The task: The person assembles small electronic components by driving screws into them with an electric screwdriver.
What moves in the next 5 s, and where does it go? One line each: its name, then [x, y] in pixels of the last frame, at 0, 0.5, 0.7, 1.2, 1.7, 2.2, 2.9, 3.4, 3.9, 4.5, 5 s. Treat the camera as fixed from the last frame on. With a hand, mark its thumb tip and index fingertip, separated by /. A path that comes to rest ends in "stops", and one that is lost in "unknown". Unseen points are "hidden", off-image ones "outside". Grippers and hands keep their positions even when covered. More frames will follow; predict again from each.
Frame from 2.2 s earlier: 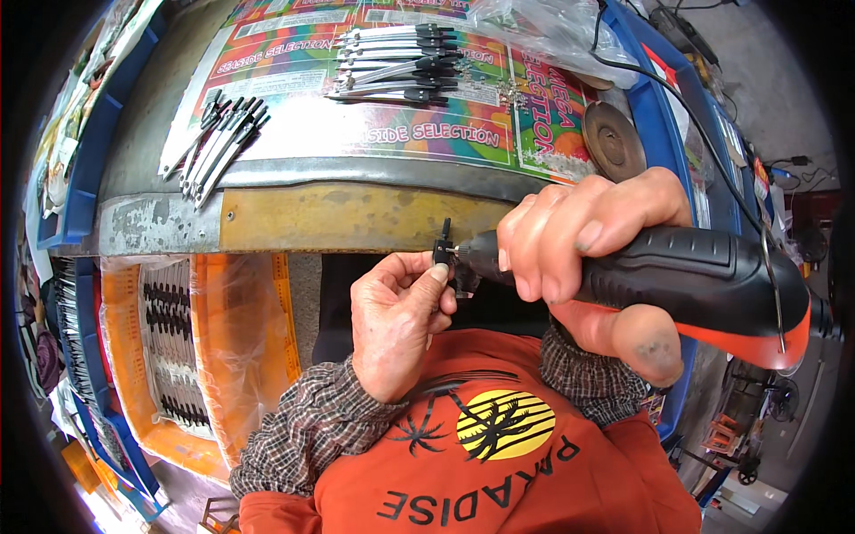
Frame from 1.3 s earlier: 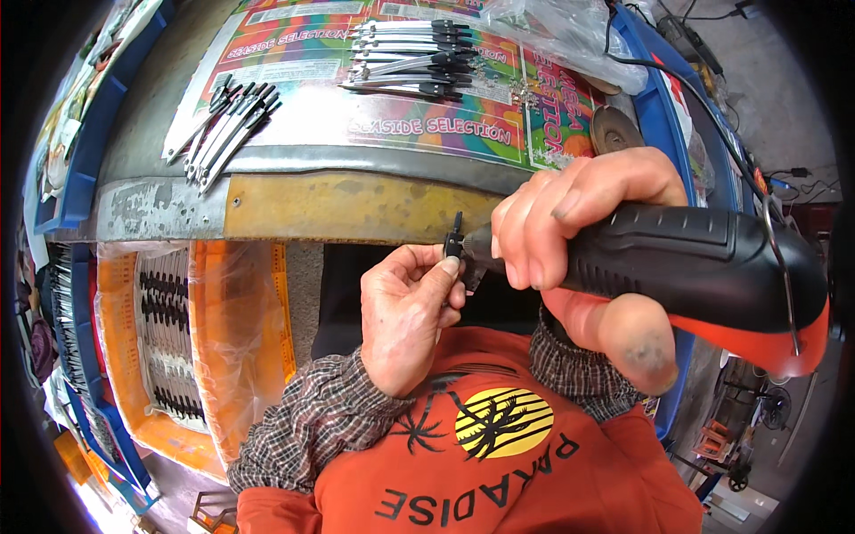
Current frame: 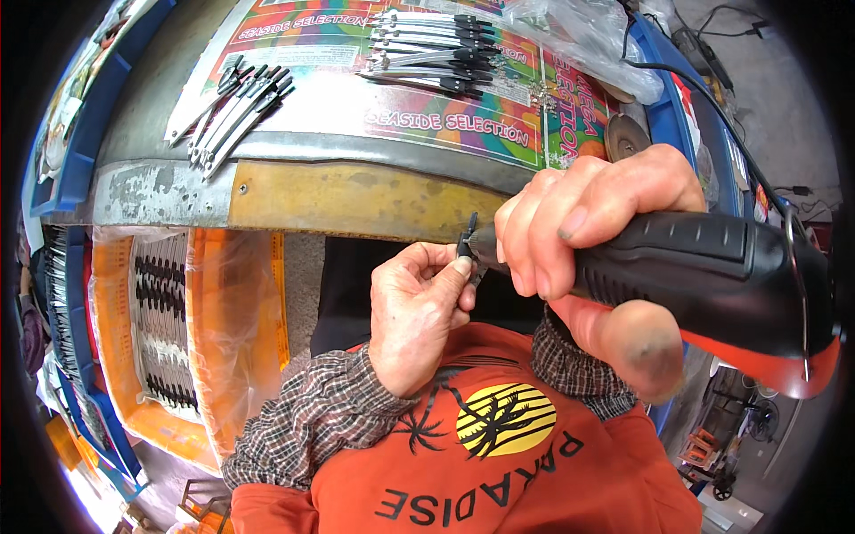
black and orange electric screwdriver: [675, 267] [690, 276] [670, 282] [680, 303] [701, 277] [729, 246] [726, 226] [709, 172] [685, 147] [703, 176] [706, 194]
silver compass with black head: [466, 248] [473, 248] [459, 248] [428, 252] [249, 119] hidden hidden hidden hidden hidden hidden
silver compass with black head: hidden hidden hidden hidden hidden hidden hidden [465, 73] [473, 83] [508, 165] [500, 180]
left hand: [468, 257]/[470, 260] [469, 259]/[472, 259] [464, 255]/[464, 256] [428, 264]/[424, 259] [229, 115]/[228, 103] [333, 89]/[350, 68] [443, 89]/[436, 81] [453, 80]/[461, 67] [471, 100]/[473, 77] [497, 177]/[511, 163] [482, 183]/[495, 172]
right hand: [570, 391]/[570, 218] [596, 421]/[590, 228] [601, 411]/[567, 213] [680, 377]/[658, 250] [684, 329]/[662, 216] [689, 278]/[673, 181] [729, 241]/[674, 173] [698, 145]/[672, 118] [650, 109]/[662, 98] [730, 182]/[692, 134] [760, 232]/[709, 155]

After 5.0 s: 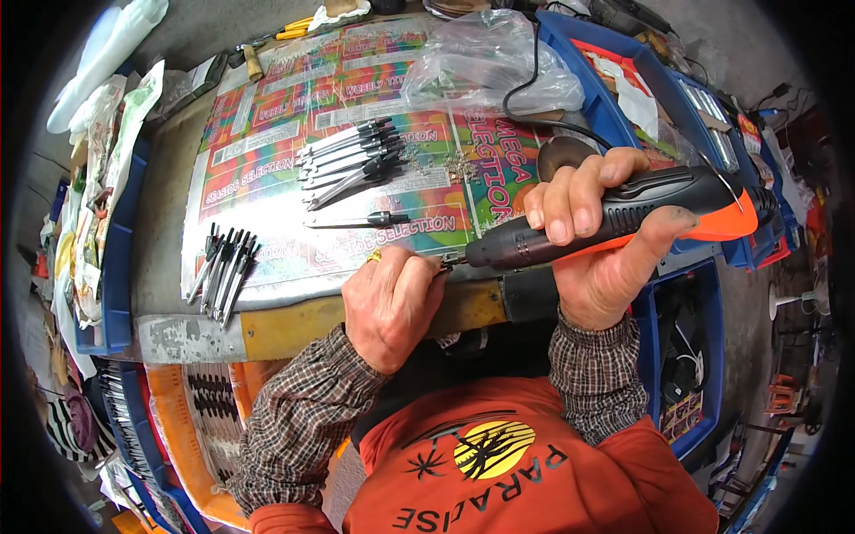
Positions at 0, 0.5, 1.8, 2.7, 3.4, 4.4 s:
black and orange electric screwdriver: [617, 220] [626, 222] hidden [588, 367] [539, 388] [492, 404]
silver compass with black head: [438, 268] [444, 270] [436, 288] [413, 346] [424, 333] [427, 334]
left hand: [427, 275]/[428, 267] [430, 274]/[442, 252] [425, 294]/[432, 275] [412, 358]/[417, 344] [424, 343]/[429, 341] [426, 342]/[431, 340]

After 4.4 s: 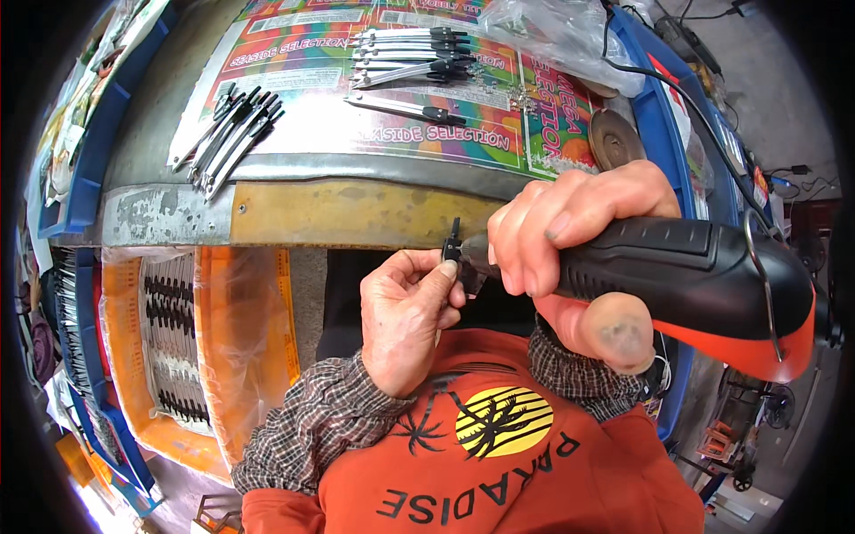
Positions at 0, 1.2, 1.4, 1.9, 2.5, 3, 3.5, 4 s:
black and orange electric screwdriver: [655, 274] [637, 268] [636, 267] [630, 262] [660, 296] [702, 275] [706, 228] [702, 189]
silver compass with black head: [452, 252] [453, 252] [454, 252] [452, 252] [451, 253] [279, 149] hidden hidden
silver compass with black head: [407, 111] [407, 111] [407, 111] [407, 111] [407, 111] [407, 111] [407, 111] [426, 119]
left hand: [450, 262]/[453, 262] [452, 262]/[455, 262] [454, 262]/[458, 264] [451, 262]/[456, 264] [448, 261]/[448, 263] [276, 166]/[278, 141] [318, 121]/[329, 101] [416, 123]/[428, 111]
right hand: [591, 385]/[570, 221] [622, 385]/[574, 229] [558, 352]/[542, 212] [536, 333]/[554, 213] [589, 389]/[553, 228] [703, 329]/[644, 206] [701, 251]/[641, 169] [704, 180]/[653, 134]

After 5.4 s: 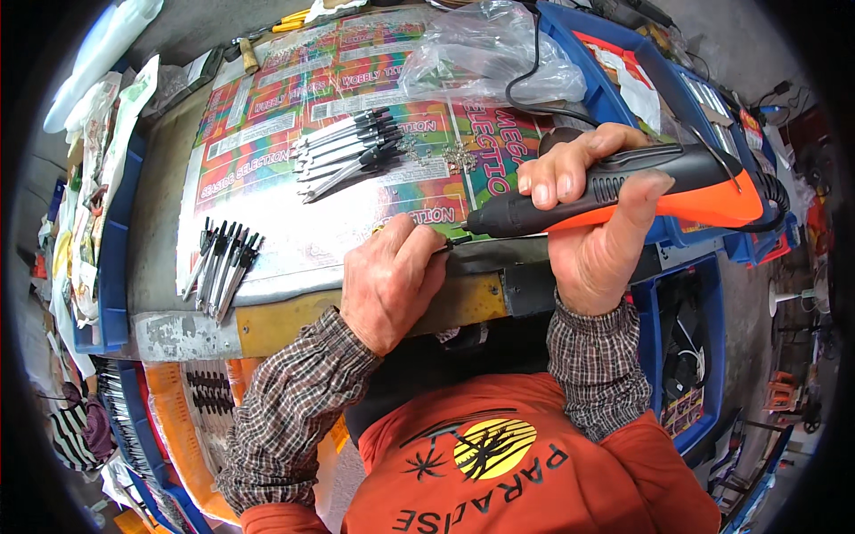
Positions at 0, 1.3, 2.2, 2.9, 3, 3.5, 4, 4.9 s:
black and orange electric screwdriver: [617, 194] [630, 220] [645, 270] [610, 352] [594, 363] [553, 392] [523, 386] [491, 395]
silver compass with black head: [441, 246] [440, 250] [430, 281] [385, 345] [388, 351] [405, 341] [408, 337] hidden
left hand: [431, 259]/[434, 244] [426, 262]/[437, 242] [419, 284]/[426, 265] [392, 351]/[395, 333] [393, 354]/[396, 339] [412, 341]/[417, 337] [415, 336]/[420, 337] unknown
right hand: [650, 179]/[599, 143] [697, 233]/[623, 164] [718, 295]/[643, 201] [662, 430]/[574, 295] [647, 443]/[560, 304] [597, 480]/[517, 339] [562, 466]/[485, 334] [448, 469]/[423, 352]

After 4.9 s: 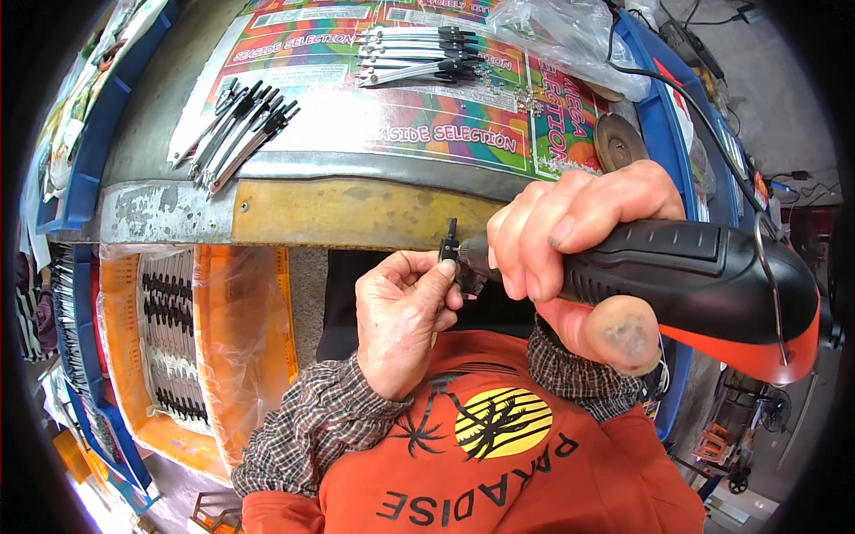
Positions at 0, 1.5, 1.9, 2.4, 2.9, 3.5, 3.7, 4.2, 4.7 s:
black and orange electric screwdriver: [657, 276] [631, 273] [633, 271] [631, 316] [690, 293] [712, 249] [713, 239] [719, 212] [691, 151]
silver compass with black head: hidden [448, 253] [450, 251] [447, 250] [313, 178] [277, 129] hidden hidden hidden
silver compass with black head: [415, 72] [415, 72] [415, 72] [415, 72] [415, 72] [415, 72] [415, 72] [440, 71] [441, 66]
right hand: [572, 383]/[568, 230] [530, 376]/[537, 223] [526, 369]/[533, 215] [583, 420]/[557, 248] [703, 381]/[655, 239] [696, 283]/[646, 189] [697, 264]/[650, 182] [707, 216]/[661, 158] [663, 116]/[655, 102]

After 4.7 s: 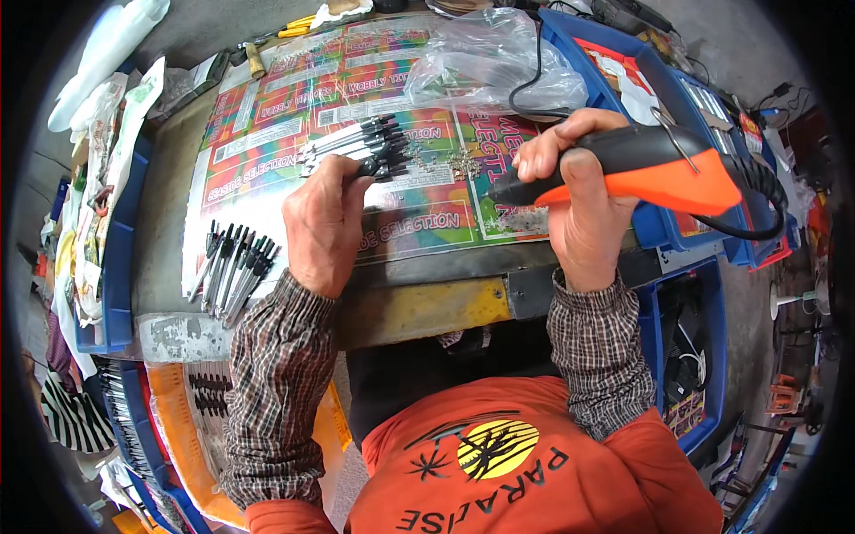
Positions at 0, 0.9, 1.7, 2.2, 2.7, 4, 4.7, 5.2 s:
black and orange electric screwdriver: [617, 171] [608, 169] [620, 185] [622, 187] [632, 199] [598, 352] [554, 384] [528, 382]
silver compass with black head: [366, 171] [434, 229] [439, 224] [446, 224] [451, 226] [404, 348] [419, 335] [422, 334]
left hand: [366, 181]/[357, 172] [428, 234]/[436, 215] [437, 232]/[439, 214] [438, 235]/[446, 215] [441, 239]/[446, 222] [409, 356]/[411, 341] [421, 340]/[424, 340] [422, 339]/[428, 338]
right hand: [568, 152]/[566, 130] [588, 147]/[579, 123] [602, 174]/[583, 138] [607, 174]/[586, 138] [628, 190]/[601, 152] [635, 413]/[553, 277] [593, 455]/[518, 326] [554, 456]/[490, 335]

